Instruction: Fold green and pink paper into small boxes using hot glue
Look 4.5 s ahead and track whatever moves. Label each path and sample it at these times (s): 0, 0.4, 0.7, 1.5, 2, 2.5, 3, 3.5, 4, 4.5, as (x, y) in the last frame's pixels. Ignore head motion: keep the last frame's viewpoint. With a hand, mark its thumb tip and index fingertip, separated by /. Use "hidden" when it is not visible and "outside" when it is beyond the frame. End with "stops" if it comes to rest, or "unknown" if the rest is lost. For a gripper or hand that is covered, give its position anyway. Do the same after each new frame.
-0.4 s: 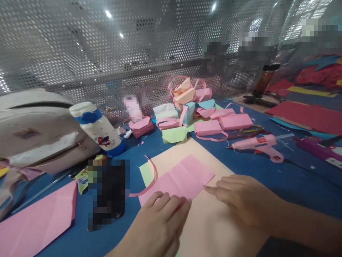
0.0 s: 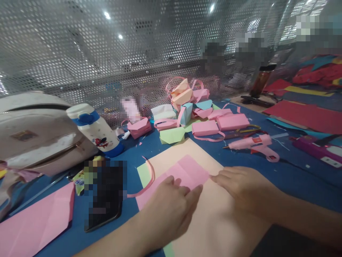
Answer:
pink paper sheet: (179, 175) (178, 175) (174, 187) (173, 195) (173, 191) (173, 194) (195, 202) outside (212, 243) (213, 228)
left hand: (191, 202)/(202, 188) (195, 197)/(199, 192) (160, 229)/(181, 209) outside/(172, 226) unknown
right hand: (229, 188)/(212, 184) (226, 185)/(215, 185) (226, 184)/(215, 185) (197, 232)/(180, 212) (225, 189)/(208, 185) (205, 184)/(204, 180) (230, 181)/(231, 186) (197, 198)/(162, 169) (183, 193)/(184, 187) (178, 192)/(186, 195)

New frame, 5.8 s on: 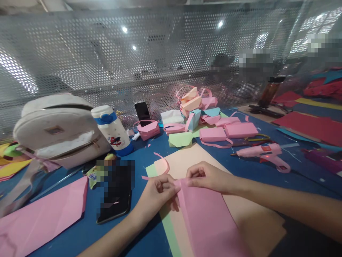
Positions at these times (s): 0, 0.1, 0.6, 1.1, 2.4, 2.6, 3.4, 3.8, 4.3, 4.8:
pink paper sheet: (209, 220) (209, 220) (207, 219) (204, 219) (203, 219) (202, 218) (194, 204) stops
left hand: (187, 188)/(177, 192) (187, 189)/(176, 193) (189, 194)/(178, 198) (185, 190)/(177, 194) (185, 200)/(176, 202) (184, 202)/(174, 203) (172, 177)/(167, 182) (178, 188)/(169, 190) (179, 188)/(172, 192) (177, 186)/(169, 193)
right hand: (185, 188)/(189, 188) (185, 189)/(191, 189) (185, 188)/(192, 187) (185, 185)/(192, 184) (193, 196)/(191, 190) (191, 193)/(191, 189) (188, 168)/(179, 162) (189, 178)/(178, 163) stops

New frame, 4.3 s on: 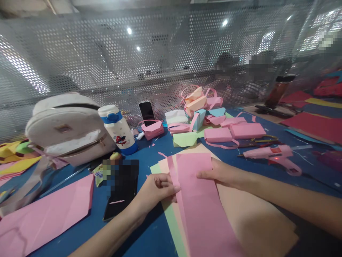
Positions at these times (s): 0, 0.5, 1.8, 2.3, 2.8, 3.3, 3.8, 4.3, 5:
pink paper sheet: (202, 204) (203, 204) (200, 201) (192, 175) (204, 242) (185, 247) (179, 232) (183, 229) (183, 227)
left hand: (185, 188)/(177, 192) (183, 186)/(174, 192) (183, 184)/(177, 190) (174, 172)/(173, 181) (183, 185)/(172, 185) (187, 196)/(177, 191) (190, 194)/(179, 210) (188, 193)/(183, 212) (189, 194)/(181, 209)
right hand: (195, 176)/(184, 159) (195, 177)/(185, 161) (197, 181)/(184, 156) (195, 159)/(194, 148) (243, 252)/(223, 230) (187, 225)/(200, 218) (181, 197)/(191, 203) (183, 194)/(190, 202) (183, 194)/(191, 199)

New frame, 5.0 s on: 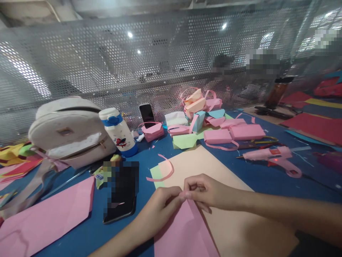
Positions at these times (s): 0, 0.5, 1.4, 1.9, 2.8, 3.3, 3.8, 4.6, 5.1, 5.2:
pink paper sheet: (183, 230) (183, 228) (186, 227) (179, 217) (180, 218) (179, 214) (175, 211) stops
pink paper strip: hidden hidden hidden hidden (197, 205) (198, 203) (200, 213) (199, 209) stops
left hand: (188, 196)/(180, 211) (191, 197)/(183, 210) (185, 196)/(181, 201) (179, 187)/(170, 191) (176, 182)/(166, 190) (172, 175)/(170, 176) (176, 179)/(172, 185) (174, 180)/(158, 192) (171, 177)/(152, 190) (171, 177)/(150, 189)
right hand: (182, 196)/(190, 201) (182, 195)/(191, 199) (183, 191)/(190, 194) (183, 187)/(191, 185) (183, 189)/(191, 187) (183, 185)/(190, 184) (186, 176)/(193, 178) (185, 180)/(189, 178) (184, 181)/(189, 180) (184, 182)/(191, 181)

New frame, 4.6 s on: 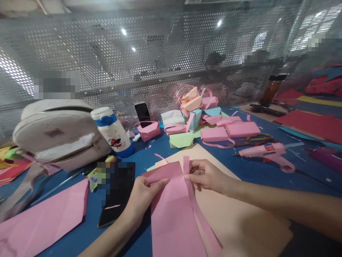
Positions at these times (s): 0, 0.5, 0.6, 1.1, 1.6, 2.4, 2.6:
pink paper strip: (197, 208) (195, 206) (197, 208) (196, 208) (196, 206) (194, 189) (193, 191)
left hand: (171, 180)/(155, 193) (168, 177)/(148, 191) (168, 177)/(147, 191) (169, 177)/(147, 190) (168, 178)/(156, 188) (167, 175)/(146, 191) (167, 174)/(148, 190)

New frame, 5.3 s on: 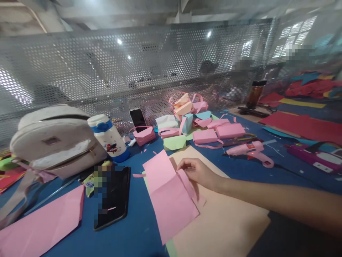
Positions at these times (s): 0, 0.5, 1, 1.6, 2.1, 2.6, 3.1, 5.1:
pink paper sheet: (169, 194) (168, 187) (161, 193) (163, 198) (162, 197) (162, 196) (161, 194) (143, 129)
pink paper strip: (188, 186) (190, 177) (187, 181) (186, 185) (186, 182) (185, 188) (187, 178) (182, 188)
right hand: (181, 176)/(178, 173) (177, 170)/(182, 171) (173, 182)/(180, 179) (173, 184)/(179, 180) (173, 183)/(177, 181) (173, 181)/(179, 181) (172, 179)/(177, 180) (178, 170)/(179, 180)

